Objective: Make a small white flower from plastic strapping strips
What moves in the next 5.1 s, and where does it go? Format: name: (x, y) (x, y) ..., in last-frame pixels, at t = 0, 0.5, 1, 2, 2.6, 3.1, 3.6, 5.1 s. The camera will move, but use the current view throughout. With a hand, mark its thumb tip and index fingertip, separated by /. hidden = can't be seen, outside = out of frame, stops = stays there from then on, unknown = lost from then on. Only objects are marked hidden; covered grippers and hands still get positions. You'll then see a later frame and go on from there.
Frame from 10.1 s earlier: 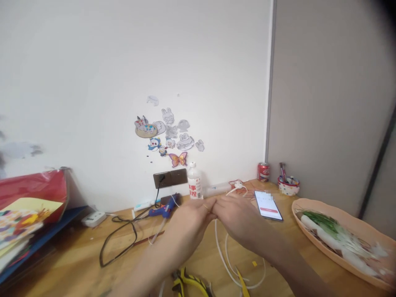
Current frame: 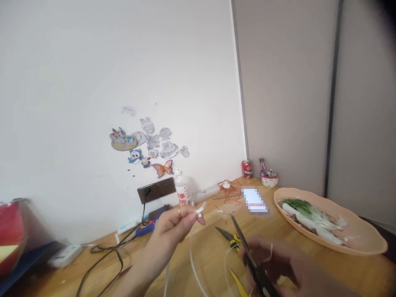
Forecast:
white plastic strapping strip: (198, 214) (205, 221) (205, 219) (205, 222) (155, 248) (154, 242) (159, 237) (201, 215)
black scissors: hidden (232, 247) (228, 240) (225, 236) hidden hidden hidden hidden
left hand: (197, 213)/(202, 228) (204, 218)/(210, 239) (204, 218)/(210, 237) (204, 218)/(214, 234) (162, 189)/(168, 195) (165, 191)/(170, 198) (172, 194)/(178, 202) (196, 213)/(202, 233)

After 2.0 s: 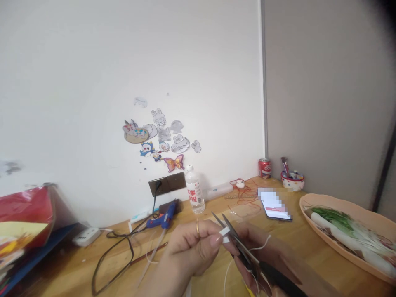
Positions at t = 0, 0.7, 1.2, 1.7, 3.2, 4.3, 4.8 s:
white plastic strapping strip: (223, 235) (162, 255) (161, 246) (166, 240) (217, 224) (222, 229) (221, 228)
left hand: (222, 230)/(234, 252) (172, 187)/(178, 194) (175, 188)/(180, 197) (183, 193)/(188, 202) (210, 221)/(217, 246) (219, 237)/(226, 281) unknown

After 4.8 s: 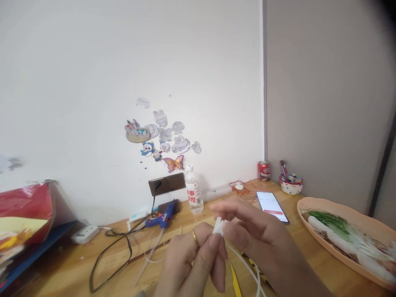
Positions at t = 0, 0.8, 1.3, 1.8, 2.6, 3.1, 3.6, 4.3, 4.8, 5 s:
white plastic strapping strip: (219, 227) (195, 224) (189, 217) (184, 200) (215, 230) (274, 276) (216, 213) (207, 198) (194, 188) (199, 192)
yellow and black pliers: (257, 271) (257, 271) (257, 271) (257, 271) (257, 271) (257, 271) (252, 257) (256, 233) (245, 215) (242, 219)
right hand: (225, 219)/(213, 217) (201, 230)/(196, 254) (208, 228)/(207, 255) (225, 211)/(227, 229) (222, 238)/(220, 250) unknown

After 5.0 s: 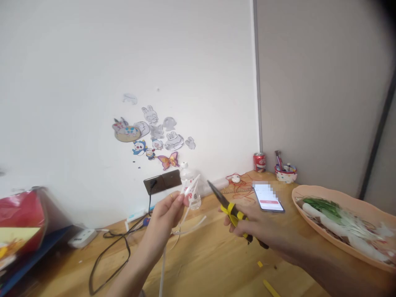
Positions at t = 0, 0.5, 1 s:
white plastic strapping strip: (191, 188) (202, 194) (203, 201)
yellow and black pliers: (233, 214) (232, 222) (229, 225)
left hand: (183, 194)/(187, 207) (194, 204)/(197, 219) (198, 208)/(201, 224)
right hand: (237, 231)/(225, 217) (244, 236)/(236, 234) (246, 241)/(229, 236)

